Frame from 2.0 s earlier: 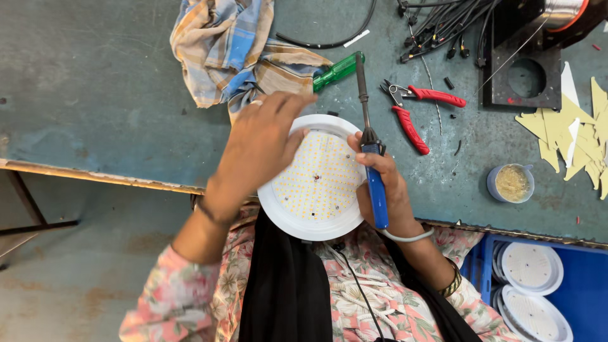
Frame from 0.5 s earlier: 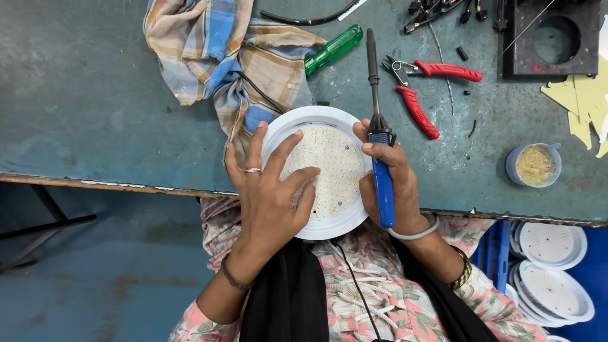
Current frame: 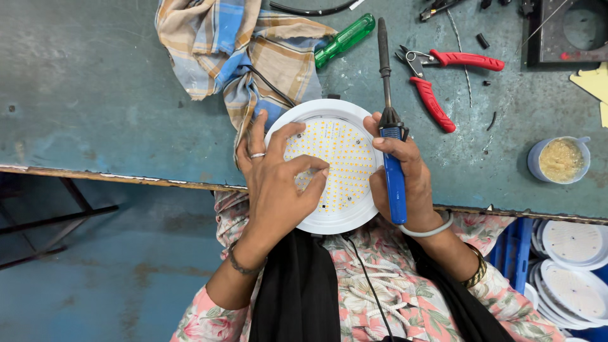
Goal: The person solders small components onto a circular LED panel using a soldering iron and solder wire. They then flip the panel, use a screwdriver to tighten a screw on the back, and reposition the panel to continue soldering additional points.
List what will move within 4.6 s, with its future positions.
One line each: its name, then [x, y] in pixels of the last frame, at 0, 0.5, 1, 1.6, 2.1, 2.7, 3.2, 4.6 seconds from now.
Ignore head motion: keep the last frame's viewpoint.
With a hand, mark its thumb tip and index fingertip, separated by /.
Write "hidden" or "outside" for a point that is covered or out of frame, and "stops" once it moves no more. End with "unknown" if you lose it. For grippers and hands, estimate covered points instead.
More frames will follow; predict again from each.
blue-handled soldering iron: [391, 133] [386, 134] [385, 133] [386, 133] [392, 135] [497, 172] [428, 200] [417, 202]
right hand: [381, 168]/[378, 141] [377, 170]/[374, 144] [376, 171]/[375, 145] [377, 168]/[376, 143] [380, 170]/[381, 147] [504, 222]/[521, 177] [422, 202]/[420, 190] [406, 204]/[399, 194]

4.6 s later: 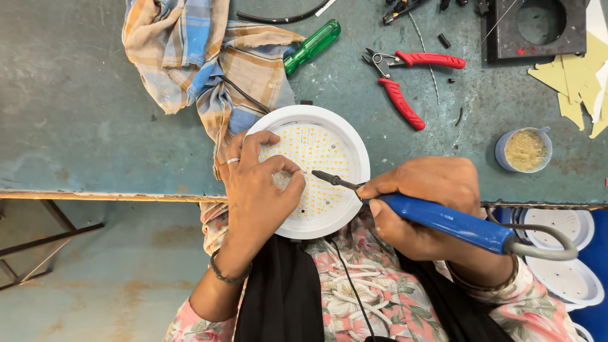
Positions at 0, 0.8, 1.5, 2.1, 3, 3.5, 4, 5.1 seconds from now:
round white LED panel: [304, 172] [303, 172] [304, 172] [306, 170] [305, 170] [304, 171] [303, 173] [299, 157]
blue-handled soldering iron: [389, 199] [368, 196] [388, 193] [376, 194] [372, 192] [392, 190] [350, 105] [359, 145]
left hand: [298, 175]/[293, 176] [298, 173]/[291, 175] [296, 173]/[290, 173] [297, 174]/[293, 172] [297, 175]/[291, 174] [297, 174]/[291, 174] [245, 203]/[210, 176] [294, 168]/[292, 159]
right hand: [380, 202]/[372, 193] [354, 200]/[351, 192] [379, 198]/[373, 188] [369, 201]/[363, 189] [362, 197]/[358, 188] [385, 194]/[382, 184] [335, 145]/[341, 115] [343, 177]/[344, 163]

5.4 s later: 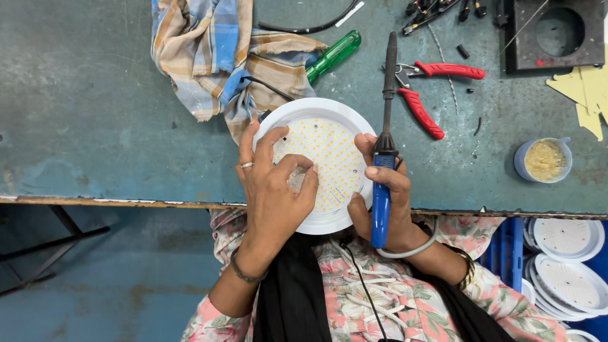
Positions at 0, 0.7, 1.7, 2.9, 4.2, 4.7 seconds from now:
blue-handled soldering iron: [385, 154] [386, 156] [382, 157] [380, 156] [460, 170] [399, 179]
right hand: [358, 191]/[370, 171] [357, 192]/[372, 171] [356, 193]/[370, 175] [355, 193]/[368, 171] [477, 192]/[479, 162] [379, 177]/[383, 170]

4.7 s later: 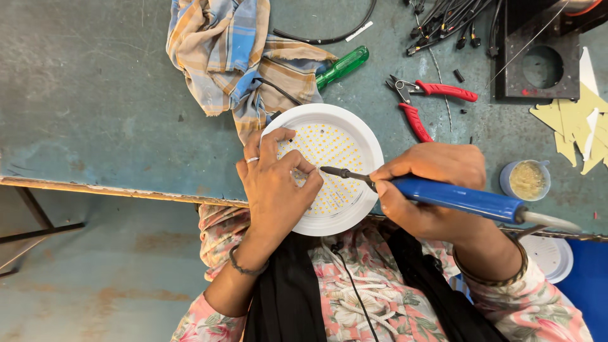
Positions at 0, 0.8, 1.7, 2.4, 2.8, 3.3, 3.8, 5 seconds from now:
round white LED panel: [319, 170] [318, 171] [314, 171] [312, 172] [313, 169] [110, 137] outside hidden
blue-handled soldering iron: [399, 185] [412, 184] [385, 185] [430, 194] [506, 206] [501, 176] [452, 153] outside
blue and beige plaid cloth: [242, 65] [242, 65] [242, 65] [242, 65] [242, 65] [242, 65] [242, 65] outside
left hand: [314, 177]/[307, 177] [314, 175]/[305, 176] [311, 176]/[303, 176] [306, 177]/[301, 177] [289, 120]/[276, 104] [53, 166]/[34, 151] outside [380, 108]/[395, 36]
right hand: [380, 182]/[384, 176] [392, 180]/[398, 175] [358, 187]/[363, 181] [415, 199]/[417, 190] [517, 217]/[515, 204] [506, 208]/[503, 186] [457, 137]/[431, 158] outside

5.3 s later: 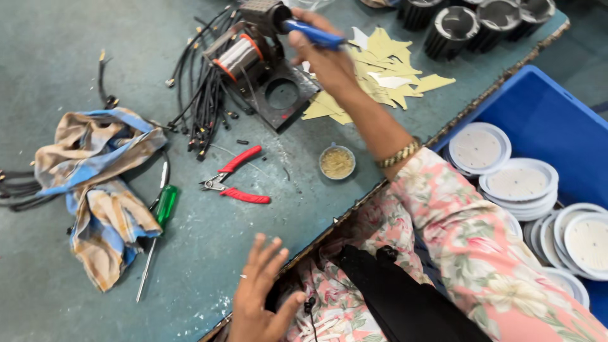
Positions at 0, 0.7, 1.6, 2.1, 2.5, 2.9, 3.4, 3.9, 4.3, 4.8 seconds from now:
round white LED panel: [520, 181] [520, 181] [517, 182] [540, 193] [471, 182] [260, 215] [154, 328] [153, 327] [159, 328] outside
green-handled screwdriver: [161, 219] [161, 219] [161, 219] [161, 219] [161, 219] [161, 219] [161, 219] [161, 219] [183, 227] [264, 274]
left hand: [302, 292]/[284, 252] [302, 266]/[298, 267] [305, 274]/[287, 284] [319, 264]/[300, 268] [385, 248]/[415, 223] [296, 257]/[303, 233] [192, 323]/[164, 311] outside/[154, 340] outside/[167, 337] outside
right hand: [292, 37]/[297, 16] [537, 170]/[537, 166] [509, 192]/[522, 196] [574, 199]/[577, 206] [528, 156]/[512, 138] [286, 170]/[263, 177] [267, 195]/[256, 178] [219, 178]/[214, 169] [209, 210]/[171, 201] [280, 275]/[266, 269]

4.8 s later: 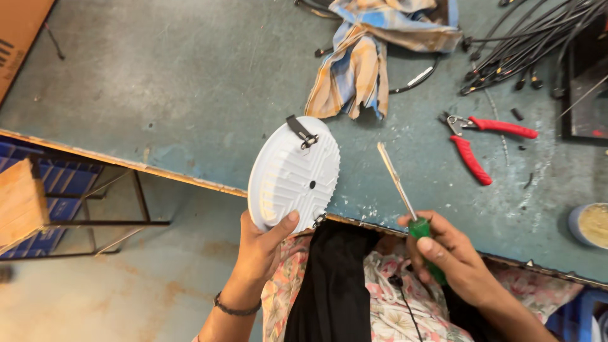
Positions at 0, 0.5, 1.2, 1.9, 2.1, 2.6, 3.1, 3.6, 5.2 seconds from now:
round white LED panel: [295, 177] [301, 189] [312, 199] hidden hidden hidden hidden [298, 159] [307, 166]
green-handled screwdriver: [418, 228] [385, 231] [405, 238] hidden hidden hidden hidden [404, 291] [442, 184]
left hand: [295, 215]/[294, 191] [308, 230]/[310, 217] [321, 244]/[321, 229] outside outside outside outside outside [300, 204]/[289, 167]
right hand: [419, 240]/[403, 222] [410, 268]/[377, 222] [430, 274]/[383, 227] unknown

